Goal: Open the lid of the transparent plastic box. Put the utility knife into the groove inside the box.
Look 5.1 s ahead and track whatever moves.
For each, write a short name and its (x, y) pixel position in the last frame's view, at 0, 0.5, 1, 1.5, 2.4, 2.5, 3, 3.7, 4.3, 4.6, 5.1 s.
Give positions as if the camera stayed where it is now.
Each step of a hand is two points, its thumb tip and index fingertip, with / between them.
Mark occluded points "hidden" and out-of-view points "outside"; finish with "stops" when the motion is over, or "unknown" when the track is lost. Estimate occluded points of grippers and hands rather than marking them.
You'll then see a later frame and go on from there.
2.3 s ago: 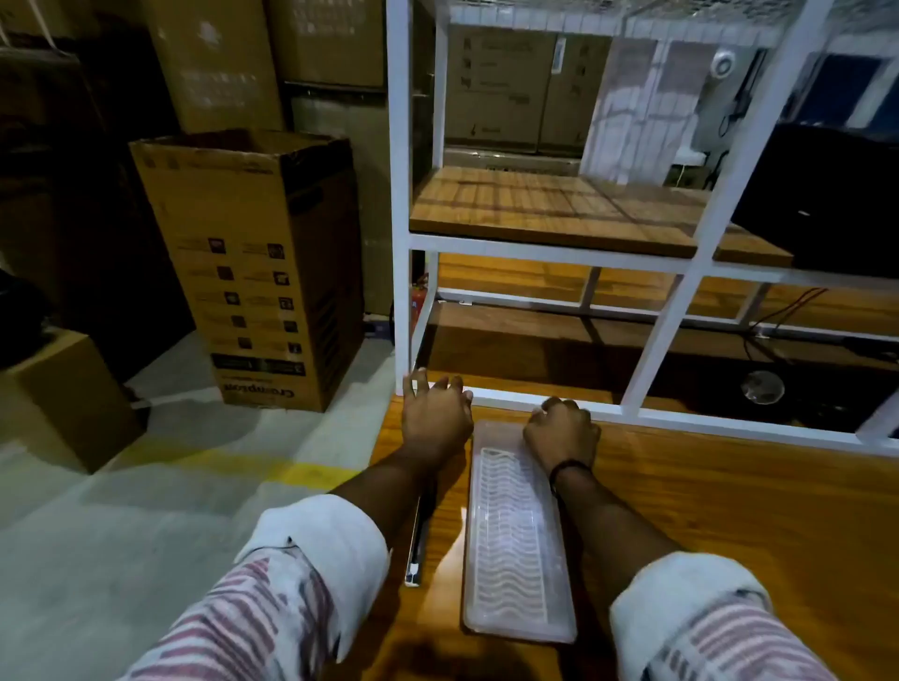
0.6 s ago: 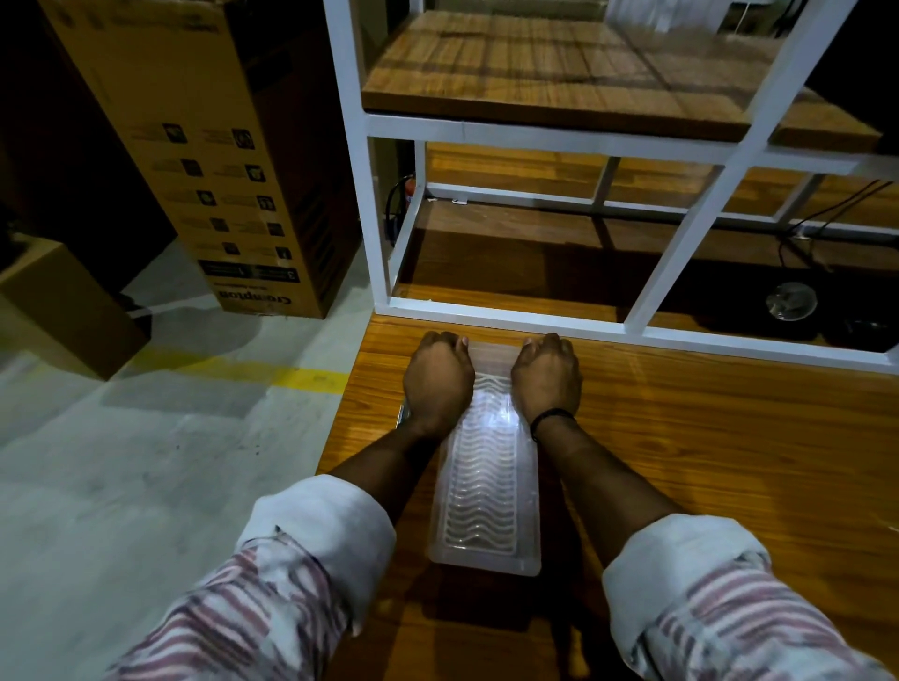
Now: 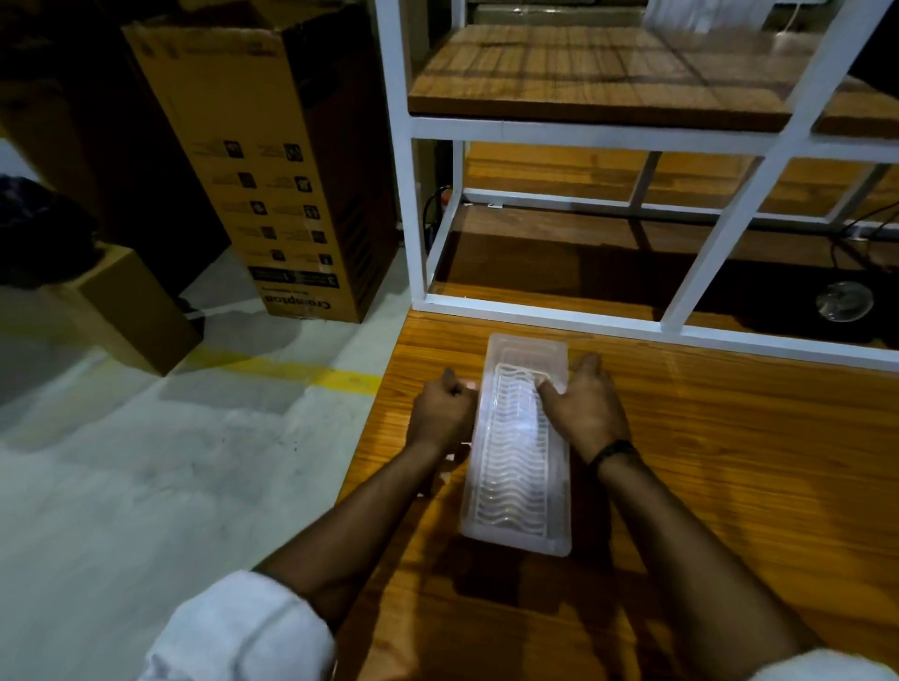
transparent plastic lid: (520, 440) (522, 438) (522, 438) (522, 437) (622, 455) (625, 459) stops
silver utility knife: (434, 433) (434, 433) (434, 433) (434, 433) (434, 433) (434, 433) (434, 433) (434, 428) (432, 427) (452, 399) (523, 395)
left hand: (476, 384)/(480, 407) (464, 408)/(493, 399) (454, 406)/(482, 380) (455, 405)/(486, 377) (491, 418)/(489, 374) (490, 418)/(489, 373) (484, 414)/(479, 379) (440, 436)/(411, 429) (440, 436)/(417, 444) (465, 401)/(455, 419) (540, 425)/(516, 399)
right hand: (538, 380)/(576, 367) (485, 415)/(546, 388) (463, 428)/(533, 387) (468, 413)/(536, 374) (641, 427)/(642, 412) (644, 435)/(654, 418) (643, 458)/(657, 447) (541, 414)/(549, 386) (527, 430)/(527, 408) (511, 407)/(504, 400) (528, 367)/(515, 372)

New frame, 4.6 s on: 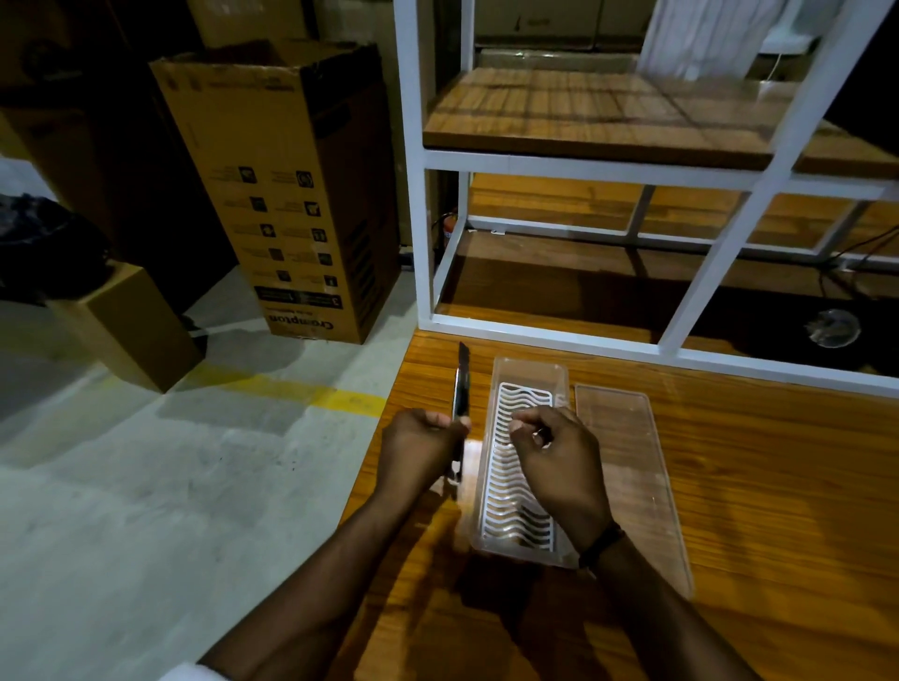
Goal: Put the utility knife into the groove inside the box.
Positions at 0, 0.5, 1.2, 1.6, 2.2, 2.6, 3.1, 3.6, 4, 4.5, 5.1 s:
transparent plastic lid: (629, 480) (629, 480) (629, 480) (629, 480) (629, 480) (629, 480) (629, 480) (629, 480) (629, 480) (625, 478) (599, 454)
silver utility knife: (459, 414) (531, 409) (536, 400) (530, 398) (525, 400) (528, 407) (523, 433) (520, 452) stops
left hand: (473, 416)/(463, 433) (546, 438)/(523, 413) (538, 494)/(531, 377) (529, 486)/(524, 373) (524, 480)/(517, 373) (522, 481)/(517, 384) (479, 472)/(484, 417) stops
right hand: (517, 422)/(510, 415) (535, 383)/(521, 388) (539, 382)/(533, 370) (529, 392)/(537, 352) (521, 422)/(540, 358) (524, 433)/(542, 364) (501, 463)/(520, 401) (500, 476)/(511, 454) (500, 471)/(514, 438) (599, 495)/(664, 479) (585, 433)/(568, 430)

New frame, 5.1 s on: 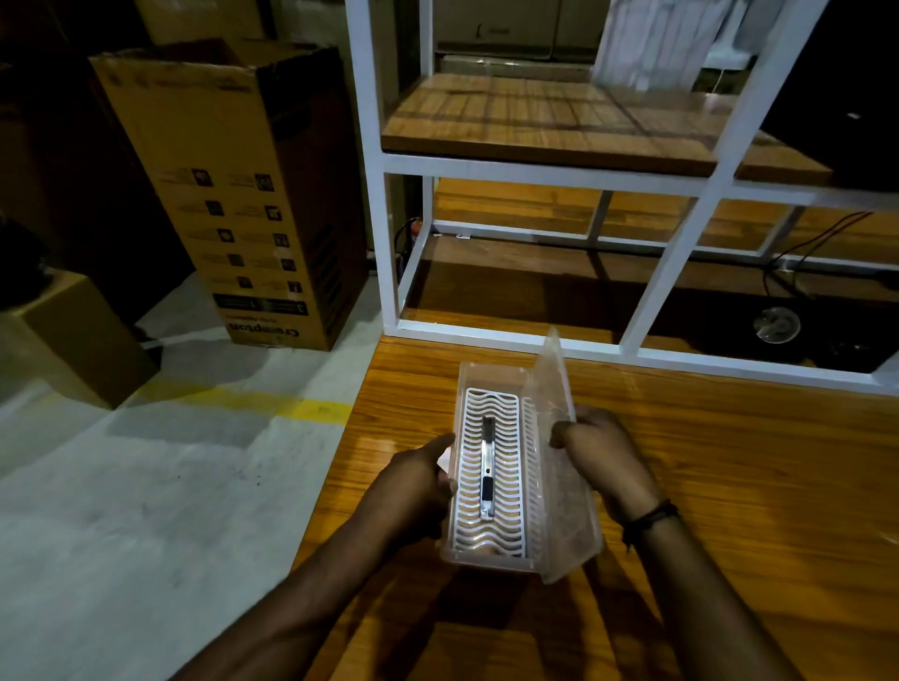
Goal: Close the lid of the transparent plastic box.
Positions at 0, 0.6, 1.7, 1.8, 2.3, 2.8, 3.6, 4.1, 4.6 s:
transparent plastic lid: (562, 456) (499, 457) stops
left hand: (449, 485)/(452, 423) (447, 483)/(451, 435) (458, 455)/(455, 430) (458, 453)/(454, 426) (454, 451)/(450, 455) (459, 417)/(453, 434) (482, 396)/(472, 362) (480, 398)/(472, 363) (467, 429)/(469, 395)
right hand: (549, 436)/(533, 433) (448, 454)/(505, 408) (478, 454)/(511, 414) (479, 452)/(511, 412) (505, 434)/(532, 421) (528, 424)/(527, 427) (504, 405)/(530, 369) (503, 405)/(525, 377) (517, 411)/(521, 404)

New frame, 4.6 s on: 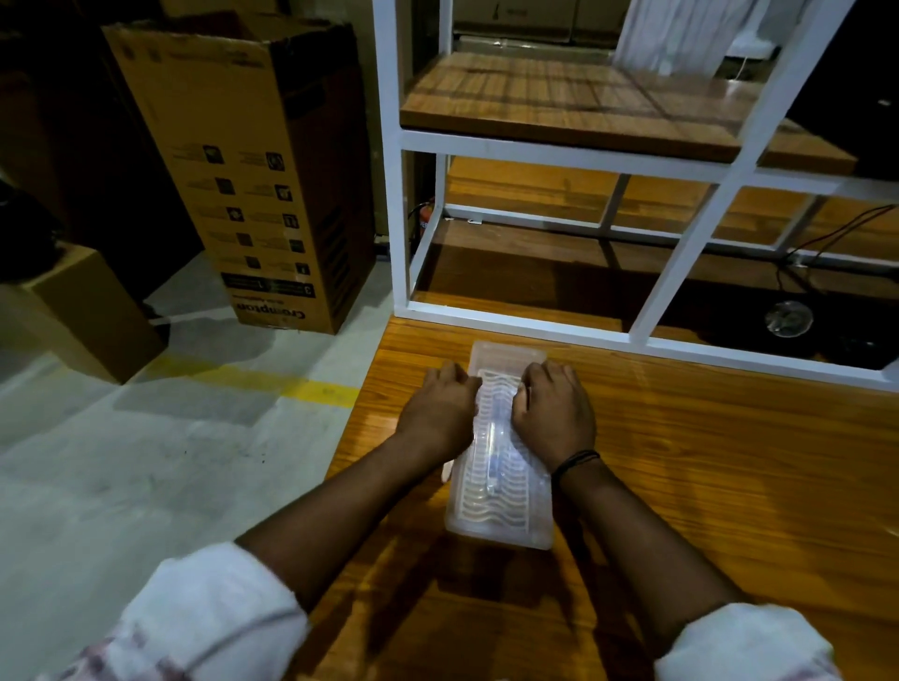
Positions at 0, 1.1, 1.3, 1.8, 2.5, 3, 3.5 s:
left hand: (477, 409)/(479, 376) (447, 520)/(471, 403) (447, 519)/(470, 403) (448, 522)/(470, 402) (450, 523)/(477, 400) (473, 430)/(473, 396) (463, 439)/(465, 412)
right hand: (526, 393)/(530, 386) (516, 419)/(522, 401) (511, 426)/(520, 406) (508, 438)/(522, 420) (481, 446)/(516, 407) (531, 421)/(535, 403) (527, 419)/(534, 401)

